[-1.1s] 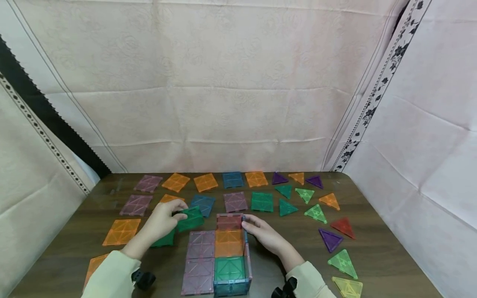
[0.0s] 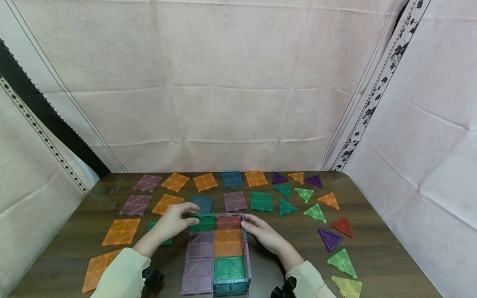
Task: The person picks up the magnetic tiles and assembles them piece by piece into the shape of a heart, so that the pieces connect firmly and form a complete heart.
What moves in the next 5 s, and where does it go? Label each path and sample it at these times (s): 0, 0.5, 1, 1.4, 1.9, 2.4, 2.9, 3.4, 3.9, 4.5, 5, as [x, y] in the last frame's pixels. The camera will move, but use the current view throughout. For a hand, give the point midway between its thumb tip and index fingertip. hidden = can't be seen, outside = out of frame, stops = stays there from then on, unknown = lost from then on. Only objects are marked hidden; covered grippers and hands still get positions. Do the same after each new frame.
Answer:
green square tile: [163, 239] [163, 239] [160, 233] [159, 233] [163, 236] [168, 236] [178, 236] [183, 235] stops
left hand: [198, 215] [164, 220] [160, 231] [160, 232] [161, 231] [168, 231] [178, 230] [186, 231] [188, 231] [136, 242] [105, 260]

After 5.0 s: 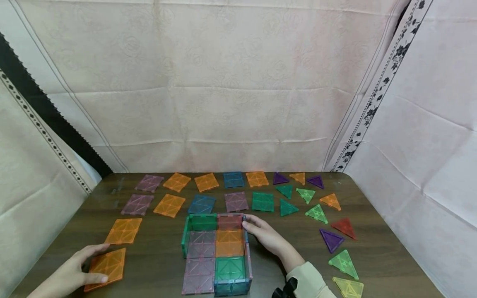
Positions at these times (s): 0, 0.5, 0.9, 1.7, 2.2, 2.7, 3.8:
orange square tile: [106, 268] [106, 269] [114, 267] [161, 279] [184, 288] [196, 288] [196, 288]
left hand: [107, 259] [109, 262] [116, 258] [161, 273] [183, 285] [197, 287] [129, 219]

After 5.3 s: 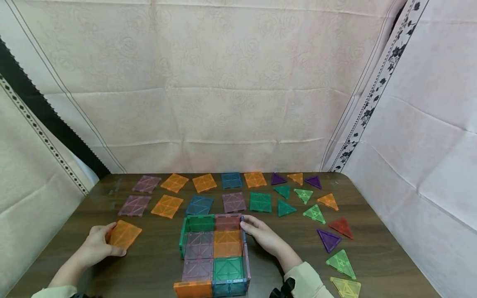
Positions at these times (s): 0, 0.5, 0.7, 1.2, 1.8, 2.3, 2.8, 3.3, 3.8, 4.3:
orange square tile: [124, 236] [127, 243] [136, 244] [153, 254] [168, 265] [175, 268] stops
left hand: [119, 235] [124, 235] [130, 236] [149, 245] [164, 259] [175, 264] [179, 261] [144, 205] [130, 199] [132, 204]

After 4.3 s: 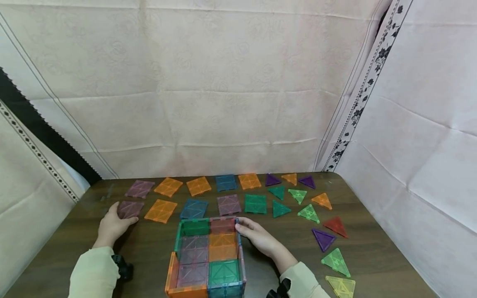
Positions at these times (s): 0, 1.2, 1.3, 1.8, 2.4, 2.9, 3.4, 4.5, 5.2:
purple square tile: [129, 210] [204, 213] [209, 217] [225, 229] stops
orange square tile: [161, 211] [161, 211] [161, 211] [161, 211] [161, 211] [161, 211] [163, 210] [162, 211] [183, 213]
left hand: [124, 209] [200, 213] [206, 216] [222, 226] [221, 227] [181, 197] [161, 204] [156, 211] [179, 212]

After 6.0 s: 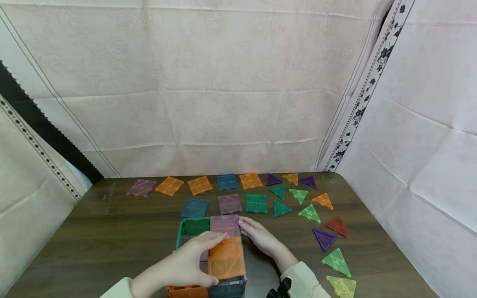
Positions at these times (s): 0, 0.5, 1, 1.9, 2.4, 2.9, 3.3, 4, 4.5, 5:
purple square tile: [142, 188] [142, 188] [142, 188] [142, 188] [142, 188] [143, 189] [143, 198] [142, 201] [158, 201] [186, 221]
left hand: [223, 254] [225, 260] [225, 257] [174, 192] [154, 190] [149, 194] [141, 201] [136, 201] [151, 202] [179, 220]

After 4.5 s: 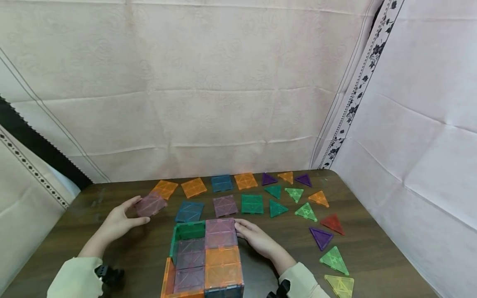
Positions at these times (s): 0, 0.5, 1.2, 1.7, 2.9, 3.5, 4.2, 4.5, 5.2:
purple square tile: [151, 206] [181, 225] [190, 236] stops
orange square tile: [164, 190] [164, 190] [164, 190] [164, 190] [161, 203] [161, 203] [161, 205] [171, 229] [184, 273]
left hand: [144, 207] [173, 225] [182, 231] [169, 196] [158, 202] [158, 203] [157, 205] [169, 228] [183, 267]

